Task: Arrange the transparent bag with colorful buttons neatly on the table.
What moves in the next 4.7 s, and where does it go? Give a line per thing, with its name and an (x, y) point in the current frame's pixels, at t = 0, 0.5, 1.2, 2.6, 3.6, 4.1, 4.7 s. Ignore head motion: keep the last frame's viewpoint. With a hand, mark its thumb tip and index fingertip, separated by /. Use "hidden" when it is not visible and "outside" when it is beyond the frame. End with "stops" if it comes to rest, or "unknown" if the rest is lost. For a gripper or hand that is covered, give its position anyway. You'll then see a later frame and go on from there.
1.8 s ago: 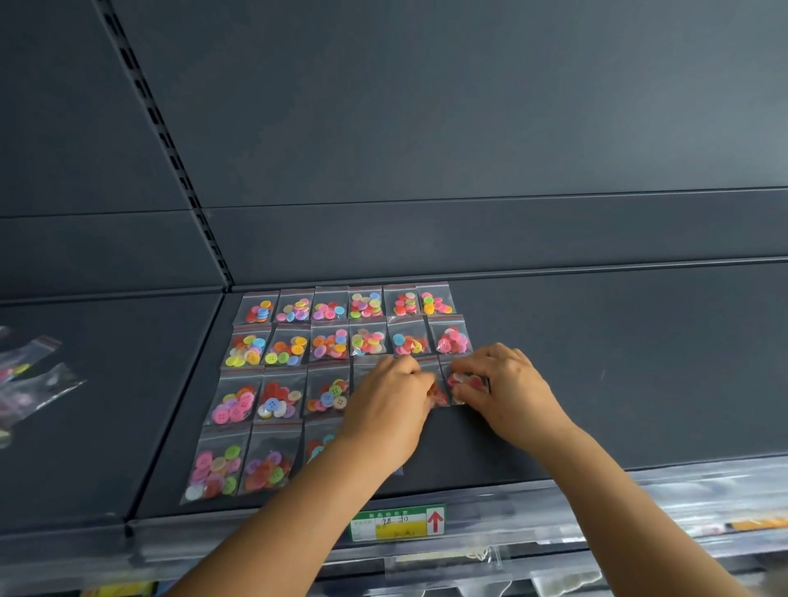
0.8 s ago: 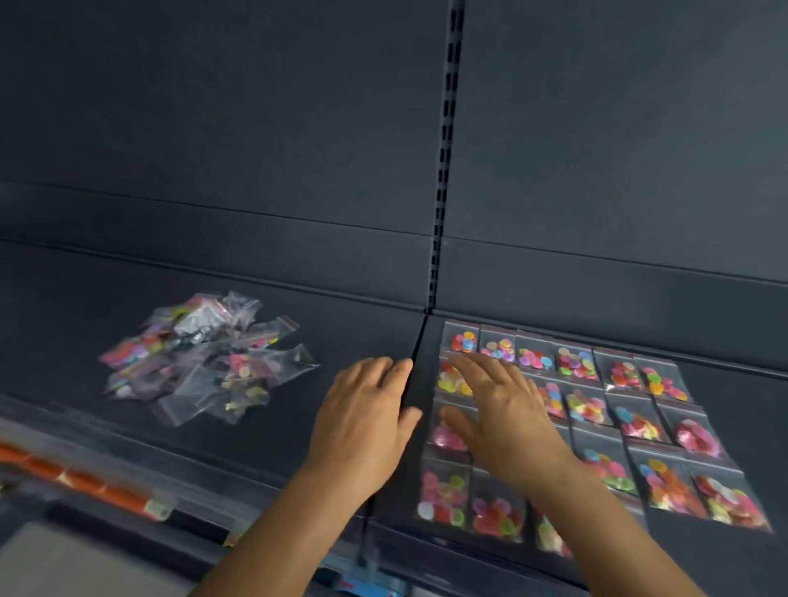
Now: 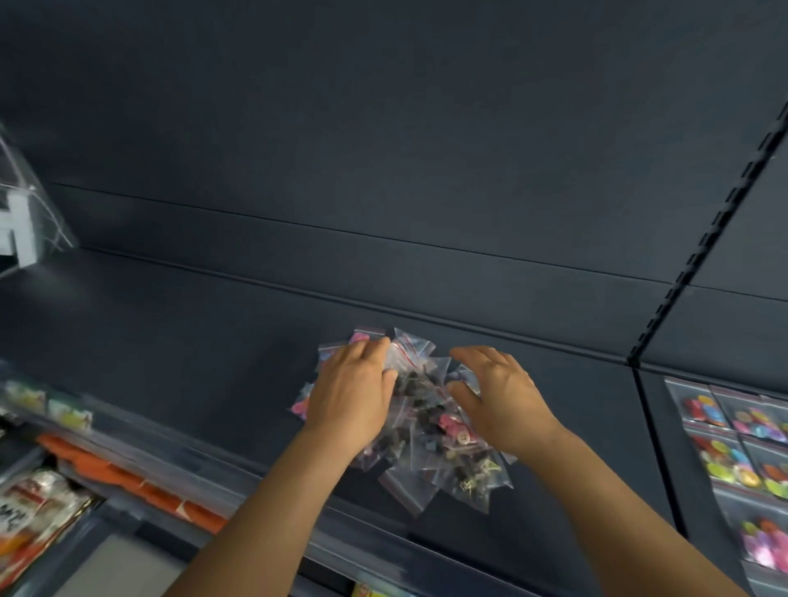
clear bag of blue, yellow and green buttons: (361, 355) (340, 345) (342, 341) outside outside outside outside
clear bag of mostly pink buttons: (363, 336) (363, 338) (364, 334) outside outside outside outside
left hand: (393, 360)/(386, 327) (337, 351)/(332, 345) (335, 343)/(339, 342) outside outside outside outside
right hand: (451, 379)/(452, 342) (364, 333)/(367, 326) (365, 332)/(368, 330) outside outside outside outside

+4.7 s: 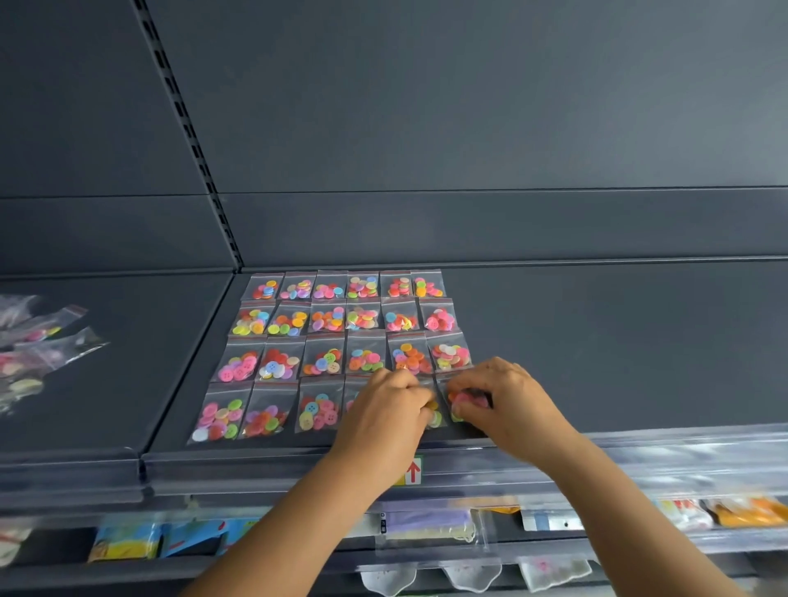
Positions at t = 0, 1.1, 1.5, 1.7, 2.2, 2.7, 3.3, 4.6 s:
clear bag of pink, white and orange buttons: hidden hidden hidden hidden outside outside outside (174, 258)
clear bag of red, blue and pink buttons: hidden hidden hidden hidden outside outside outside (204, 247)
left hand: (434, 398)/(435, 386) (412, 386)/(407, 348) (255, 359)/(245, 306) (128, 358)/(117, 306) outside outside outside (211, 246)/(219, 259)
right hand: (460, 398)/(455, 406) (402, 377)/(408, 331) (261, 362)/(268, 300) (145, 363)/(156, 301) outside outside outside (237, 234)/(231, 253)

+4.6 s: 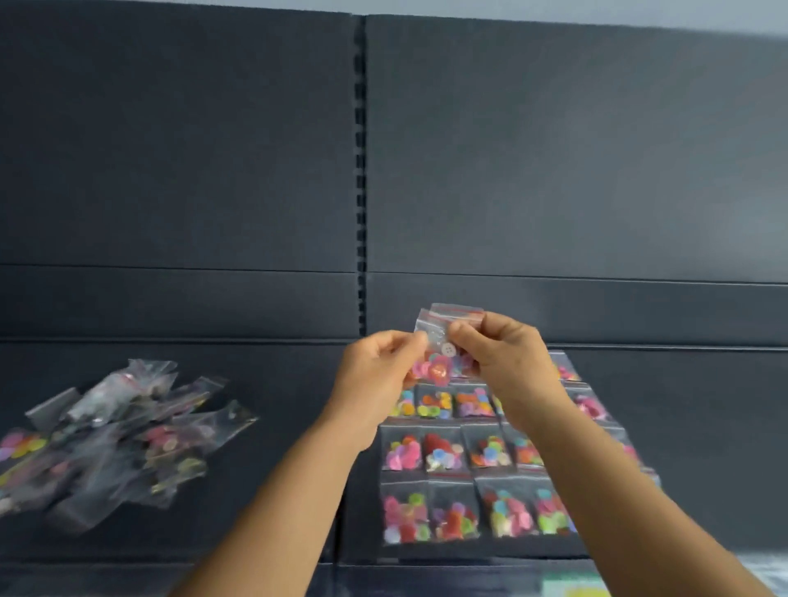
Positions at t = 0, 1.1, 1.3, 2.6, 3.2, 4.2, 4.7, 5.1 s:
clear bag of pink, white and orange buttons: (430, 354) (598, 353) (601, 357) (594, 366) stops
clear bag of red, blue and pink buttons: (459, 345) (636, 356) (628, 360) (615, 366) (622, 368) stops
clear bag of yellow, pink and purple buttons: (22, 444) (22, 444) (22, 444) (22, 444) (22, 444) (22, 444) (22, 444) outside
left hand: (427, 336)/(432, 349) (582, 329)/(586, 332) (584, 338)/(582, 328) (594, 372)/(588, 355) (556, 372)/(528, 330) (140, 501)/(117, 446) (13, 484)/(24, 457) outside
right hand: (448, 324)/(448, 344) (643, 340)/(635, 350) (638, 343)/(629, 351) (622, 363)/(611, 362) (572, 376)/(555, 333) (182, 493)/(186, 435) (77, 447)/(65, 420) (19, 441)/outside

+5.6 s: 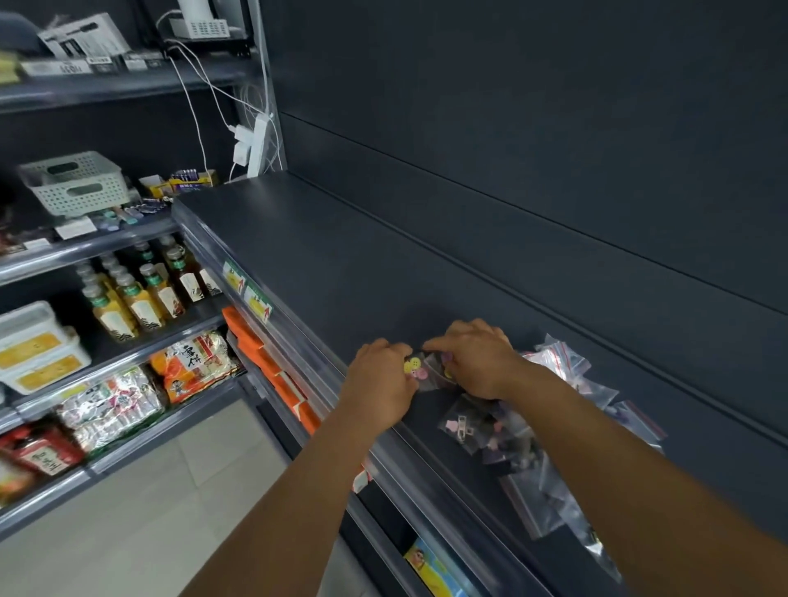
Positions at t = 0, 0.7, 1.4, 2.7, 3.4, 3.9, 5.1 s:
clear bag of pink and yellow buttons: (412, 366) (500, 369) outside hidden hidden hidden hidden
clear bag of yellow, pink and purple buttons: (433, 367) (544, 372) outside hidden hidden hidden hidden
left hand: (412, 373)/(411, 348) (499, 353)/(509, 363) outside unknown
right hand: (447, 357)/(419, 340) (554, 353)/(543, 361) outside unknown

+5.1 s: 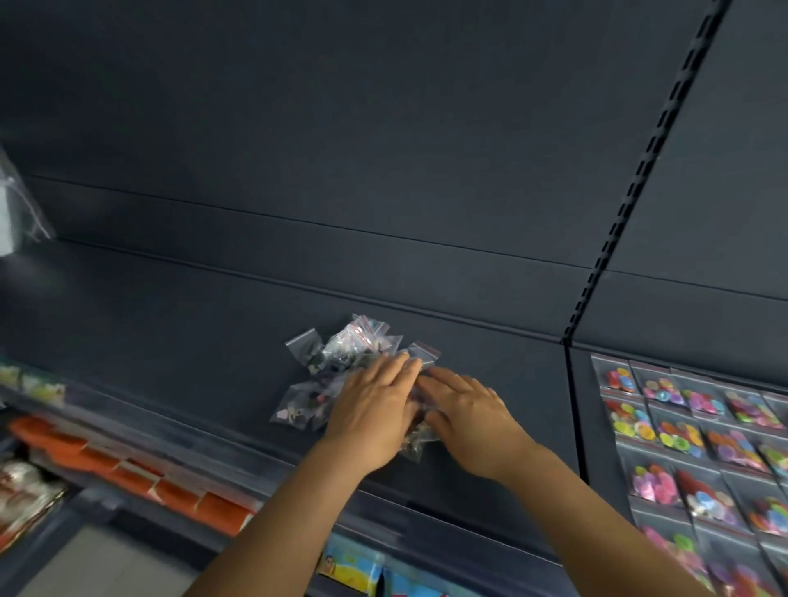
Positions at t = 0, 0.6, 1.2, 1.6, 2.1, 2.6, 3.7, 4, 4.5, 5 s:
clear bag of pink and red buttons: (395, 394) (395, 394) (381, 377) (394, 359) (491, 389) (672, 410) outside outside outside outside
clear bag of blue, purple and orange buttons: (421, 357) (421, 357) (402, 357) (436, 332) (512, 383) (727, 423) outside outside outside outside
clear bag of small metal charms: hidden (444, 377) (467, 379) stops
left hand: (416, 389)/(418, 343) (386, 365)/(376, 345) (382, 373)/(376, 368) (381, 354)/(394, 346) (493, 367)/(500, 360) (675, 385)/(666, 391) outside outside outside outside
right hand: (426, 407)/(413, 368) (440, 360)/(447, 375) (423, 354)/(420, 355) (446, 326)/(445, 313) (506, 362)/(499, 374) (711, 396)/(707, 425) outside outside outside outside

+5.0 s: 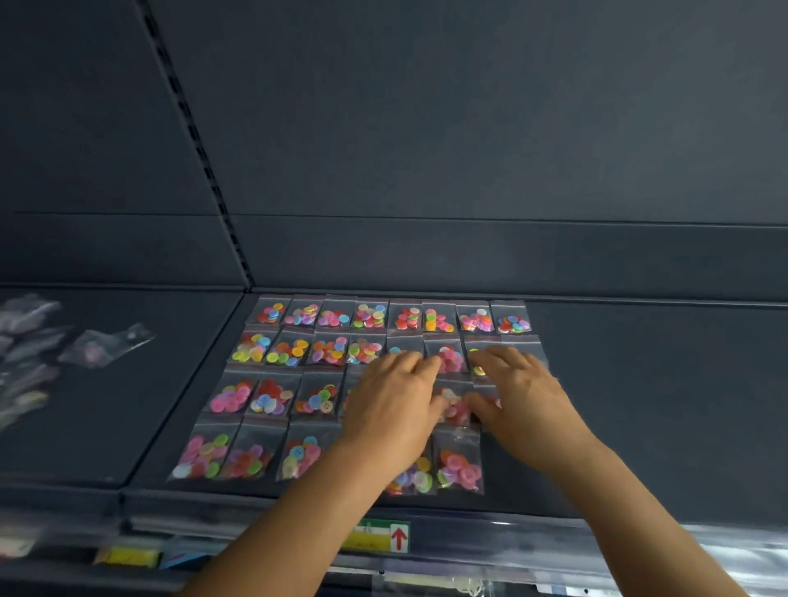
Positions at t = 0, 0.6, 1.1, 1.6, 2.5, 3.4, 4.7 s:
clear bag of orange, blue and green buttons: hidden hidden hidden outside (19, 316) (8, 328) outside
left hand: (452, 382)/(444, 333) (153, 366)/(152, 321) outside outside outside outside outside
right hand: (461, 389)/(465, 344) (175, 375)/(194, 327) outside/(19, 313) outside/(8, 356) (27, 324)/(65, 317) (32, 300)/(32, 283) (9, 268)/outside

